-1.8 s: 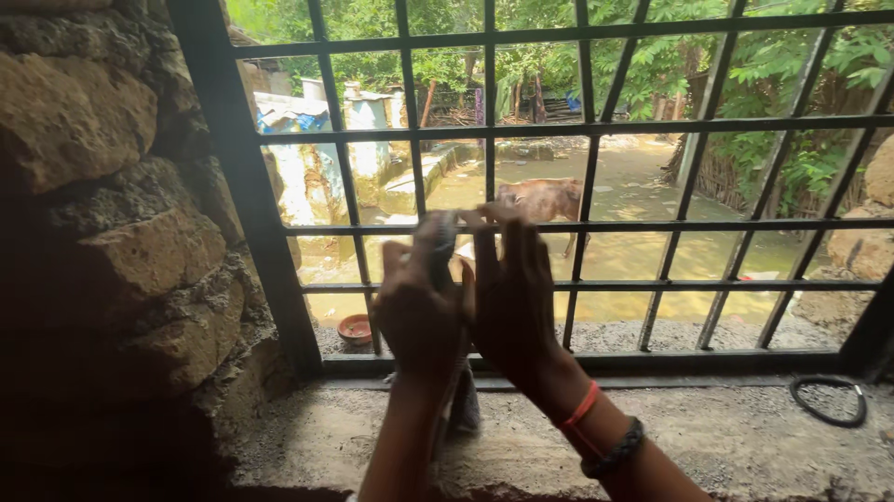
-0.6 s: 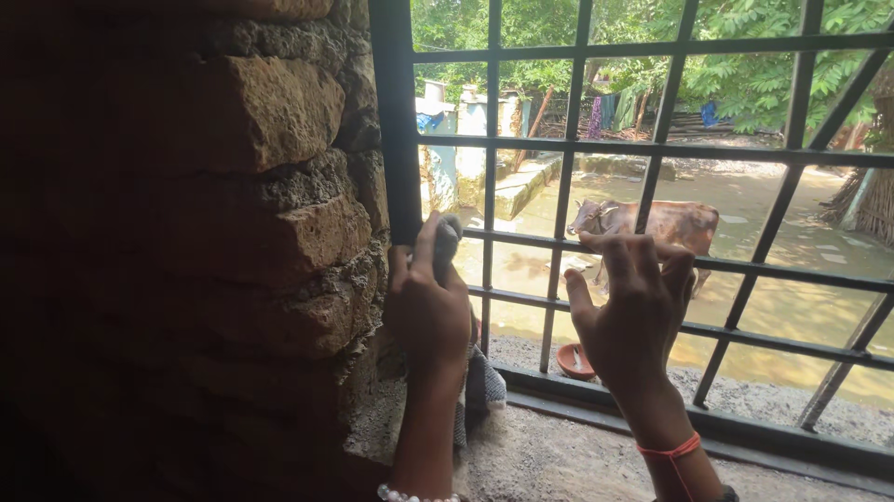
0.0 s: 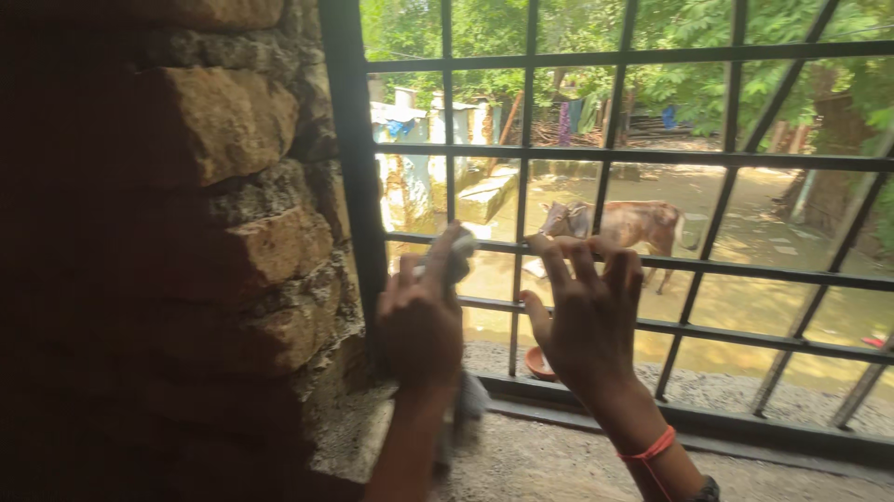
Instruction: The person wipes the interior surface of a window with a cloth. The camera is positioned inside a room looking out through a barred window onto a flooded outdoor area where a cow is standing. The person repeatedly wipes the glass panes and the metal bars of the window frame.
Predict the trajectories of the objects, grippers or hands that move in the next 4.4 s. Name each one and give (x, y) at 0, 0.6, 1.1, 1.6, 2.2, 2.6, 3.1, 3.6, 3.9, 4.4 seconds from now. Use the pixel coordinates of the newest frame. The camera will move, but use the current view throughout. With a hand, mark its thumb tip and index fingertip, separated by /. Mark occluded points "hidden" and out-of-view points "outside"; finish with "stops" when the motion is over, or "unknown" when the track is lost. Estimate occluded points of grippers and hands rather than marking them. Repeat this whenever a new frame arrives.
dark grey cloth: (461, 342) (424, 257) (499, 240) (498, 242) (469, 276) (588, 253) (470, 282) (639, 278) (653, 239) (787, 269)
left hand: (448, 271)/(455, 225) (403, 158)/(407, 131) (497, 166)/(488, 122) (518, 163)/(515, 138) (455, 171)/(450, 141) (591, 175)/(587, 155) (462, 165)/(455, 132) (635, 148)/(680, 135) (652, 151)/(610, 117) (640, 149)/(603, 148)
right hand: (523, 297)/(535, 241) (535, 162)/(543, 109) (498, 189)/(504, 130) (576, 198)/(600, 138) (584, 192)/(595, 144) (591, 177)/(597, 139) (594, 179)/(601, 127) (654, 201)/(666, 142) (648, 156)/(642, 132) (826, 198)/(836, 162)

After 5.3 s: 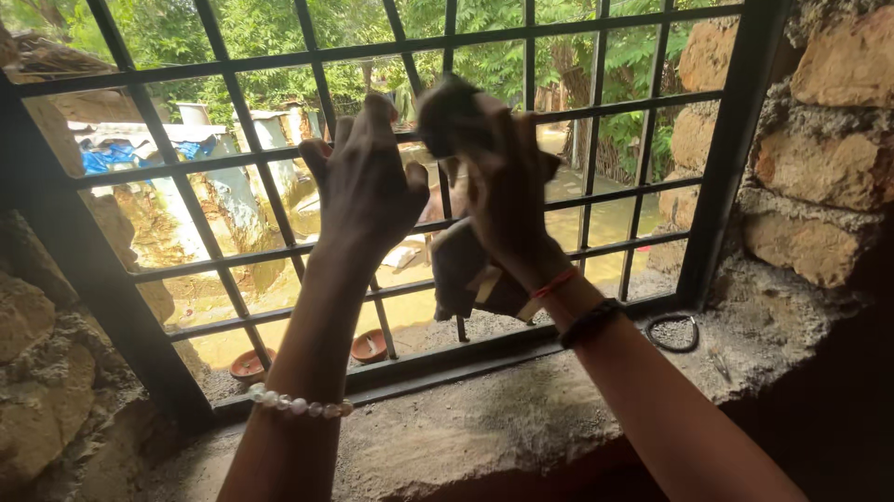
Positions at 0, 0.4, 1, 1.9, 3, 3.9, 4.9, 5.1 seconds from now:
dark grey cloth: (468, 216) (634, 187) (587, 205) (431, 135) (445, 161) (352, 202) (400, 225) (345, 240)
left hand: (417, 171)/(395, 124) (423, 167)/(405, 133) (426, 162)/(398, 122) (413, 156)/(392, 111) (421, 92)/(367, 2) (334, 21)/outside (378, 60)/(363, 48) (338, 85)/(339, 66)
right hand: (460, 153)/(451, 128) (669, 128)/(664, 122) (605, 131)/(604, 121) (394, 57)/(385, 13) (411, 72)/(414, 57) (405, 24)/outside (375, 80)/(384, 49) (377, 112)/(386, 53)

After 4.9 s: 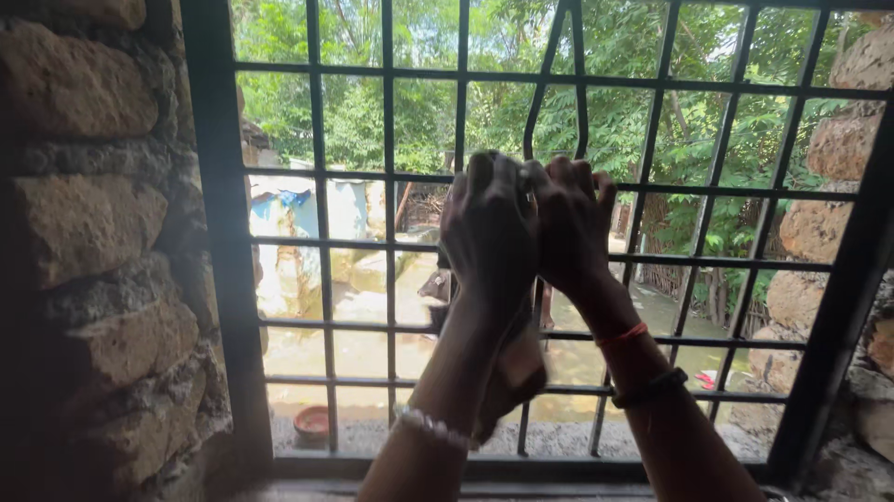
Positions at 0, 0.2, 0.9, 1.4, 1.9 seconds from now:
dark grey cloth: (510, 321) (457, 323) (440, 339) (344, 328) (292, 274)
left hand: (520, 186)/(510, 175) (480, 198)/(485, 184) (454, 185)/(465, 177) (349, 181)/(354, 161) (270, 122)/(262, 96)
right hand: (506, 194)/(518, 172) (502, 219)/(519, 175) (495, 224)/(523, 177) (499, 220)/(522, 172) (465, 180)/(492, 127)

